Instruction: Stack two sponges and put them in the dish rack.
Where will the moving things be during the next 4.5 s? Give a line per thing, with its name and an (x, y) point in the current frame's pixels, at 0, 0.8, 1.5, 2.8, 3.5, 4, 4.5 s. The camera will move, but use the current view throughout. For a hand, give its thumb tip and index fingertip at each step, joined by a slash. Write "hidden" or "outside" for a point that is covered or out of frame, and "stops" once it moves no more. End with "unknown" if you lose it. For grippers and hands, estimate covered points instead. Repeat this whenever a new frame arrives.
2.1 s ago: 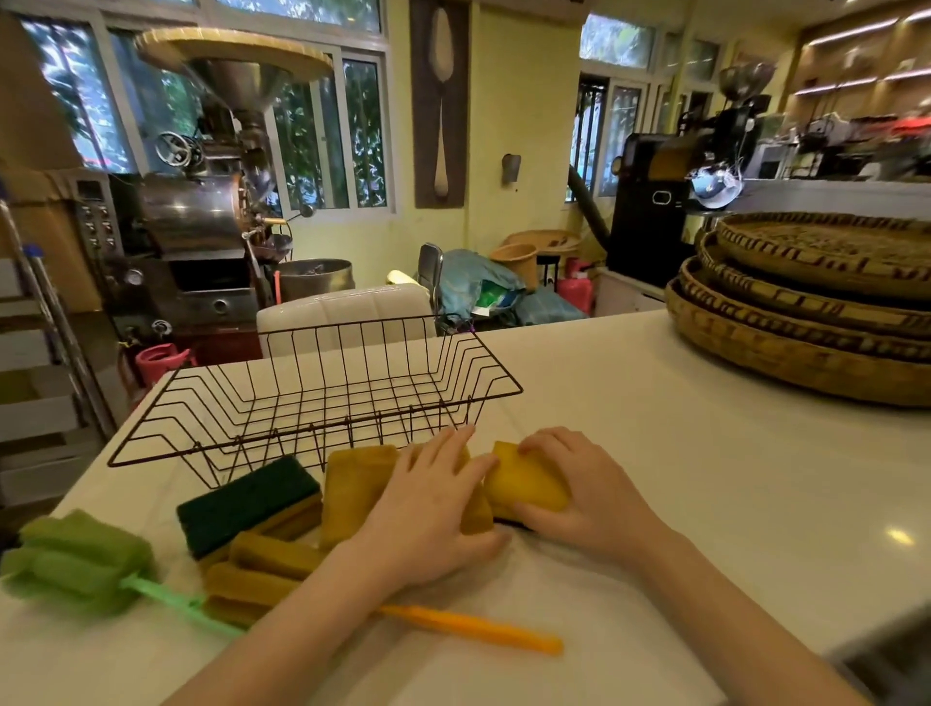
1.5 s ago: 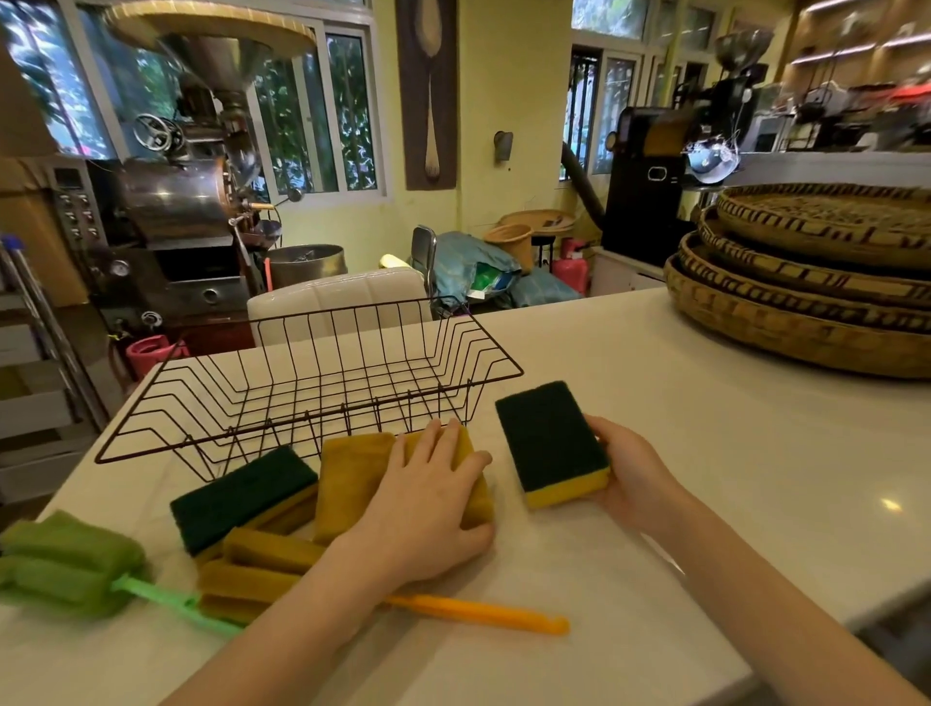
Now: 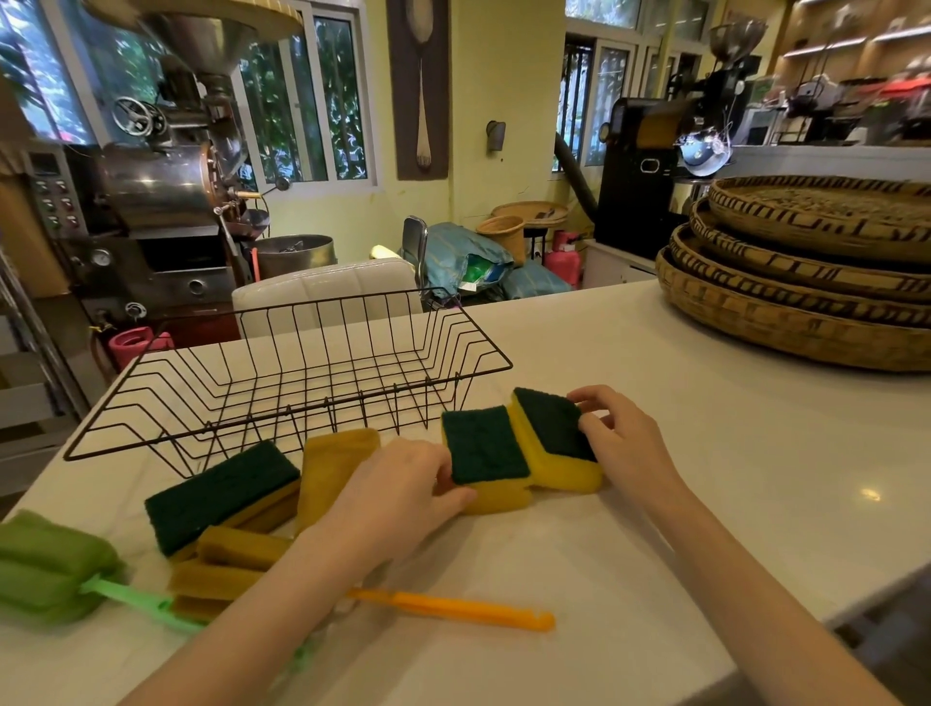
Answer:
yellow sponge with dark green pad: (557, 438) (553, 451) (556, 359) (400, 335) (407, 347) (406, 347) (399, 352)
yellow sponge with green pad: (486, 457) (486, 465) (479, 385) (356, 354) (358, 357) (353, 357) (343, 361)
left hand: (484, 481)/(461, 479) (499, 512)/(495, 449) (501, 425)/(485, 367) (366, 372)/(360, 341) (373, 375)/(367, 344) (368, 365)/(365, 340) (320, 362)/(309, 270)
right hand: (583, 409)/(565, 390) (540, 463)/(534, 435) (559, 403)/(516, 322) (409, 366)/(380, 312) (408, 374)/(385, 328) (406, 375)/(381, 320) (306, 390)/(299, 292)

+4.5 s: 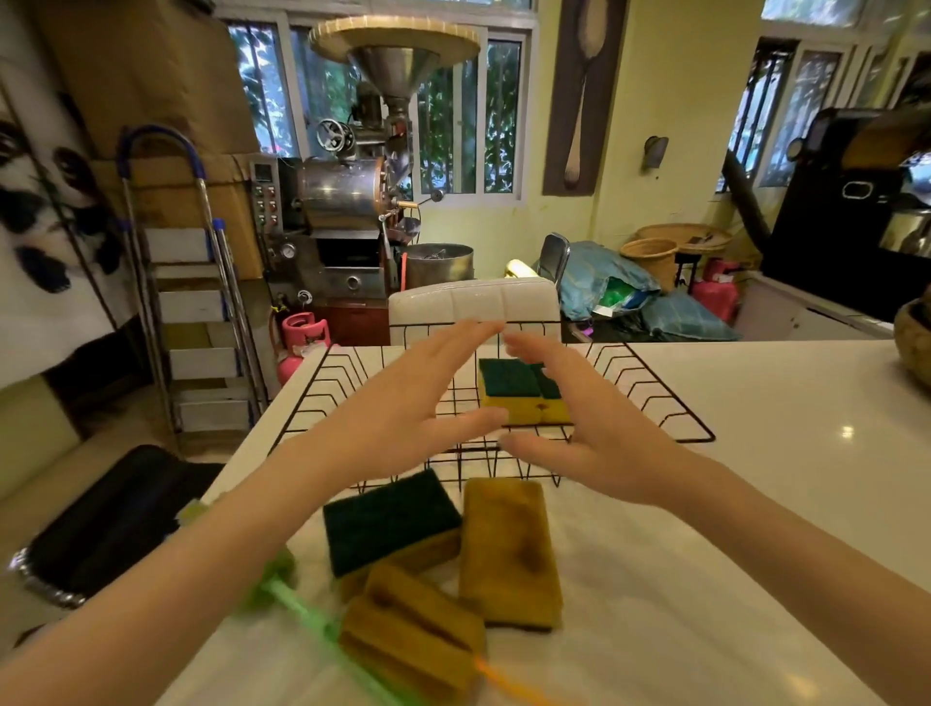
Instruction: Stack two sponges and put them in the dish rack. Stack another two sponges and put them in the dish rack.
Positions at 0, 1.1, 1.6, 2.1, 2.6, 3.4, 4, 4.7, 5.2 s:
stained yellow sponge with rough green pad: (509, 550) (529, 537) (595, 543) (572, 594) (569, 592) (550, 404) (475, 327) (451, 379) (450, 391)
grooved yellow sponge with green pad: (393, 530) (414, 513) (417, 523) (410, 521) (413, 511) (416, 373) (410, 385) (398, 403) (398, 405)
left hand: (515, 412)/(514, 308) (421, 546)/(443, 495) (420, 549)/(439, 499) (419, 545)/(422, 489) (430, 548)/(428, 485) (426, 380)/(420, 317) (435, 361)/(404, 341) (422, 364)/(401, 364) (423, 367)/(402, 366)
right hand: (492, 437)/(497, 329) (522, 592)/(512, 509) (610, 454)/(592, 527) (590, 475)/(613, 503) (558, 674)/(535, 530) (552, 466)/(548, 339) (467, 355)/(466, 284) (443, 394)/(430, 343) (440, 406)/(423, 363)

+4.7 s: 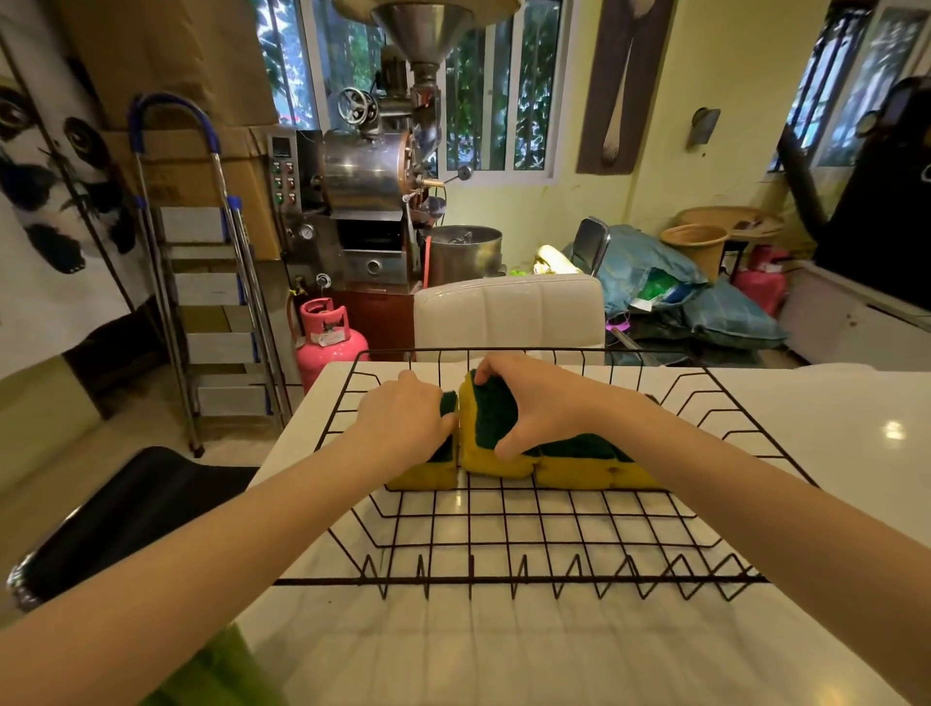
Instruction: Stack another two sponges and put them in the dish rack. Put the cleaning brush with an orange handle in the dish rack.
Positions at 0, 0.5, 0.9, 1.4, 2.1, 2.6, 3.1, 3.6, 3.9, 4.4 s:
stained yellow sponge with rough green pad: (496, 425) (494, 440) (496, 440) (503, 449) stops
sponge brush with orange handle: outside outside outside outside outside outside (595, 524) (534, 458) (518, 476) (503, 507)
left hand: (460, 406)/(433, 401) (462, 410)/(435, 404) (448, 436)/(437, 424) (509, 495)/(503, 380) outside outside (571, 603)/(567, 464) (494, 492)/(496, 422) (474, 506)/(477, 453) (461, 522)/(464, 475)
right hand: (488, 452)/(471, 380) (483, 466)/(461, 402) (491, 472)/(462, 382) (528, 530)/(528, 370) outside outside (701, 556)/(654, 534) (598, 466)/(587, 488) (573, 487)/(553, 495) (559, 508)/(543, 502)

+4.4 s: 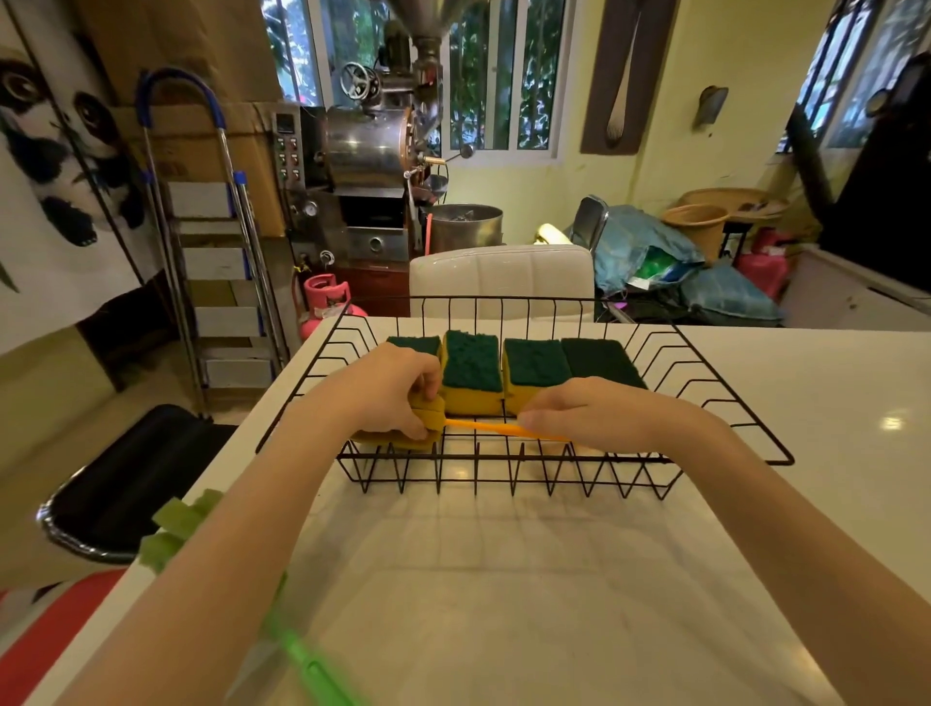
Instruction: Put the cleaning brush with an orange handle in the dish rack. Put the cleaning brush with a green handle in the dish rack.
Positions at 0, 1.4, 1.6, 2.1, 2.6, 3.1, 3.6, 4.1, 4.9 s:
sponge brush with green handle: (274, 626) (274, 626) (282, 622) (295, 508) (465, 335) (523, 307) (639, 235) (620, 283) (550, 444)
left hand: (434, 433)/(439, 397) (267, 627)/(282, 509) (249, 652)/(279, 535) (236, 542)/(249, 444) (423, 347)/(427, 264) (487, 312)/(490, 235) (541, 301)/(559, 302) (537, 370)/(555, 359) (468, 444)/(490, 432)
right hand: (514, 415)/(507, 419) outside/(292, 604) outside/(290, 644) (354, 568)/(325, 517) (527, 375)/(512, 342) (555, 330)/(541, 318) (598, 283)/(585, 260) (568, 326)/(562, 316) (620, 454)/(598, 415)

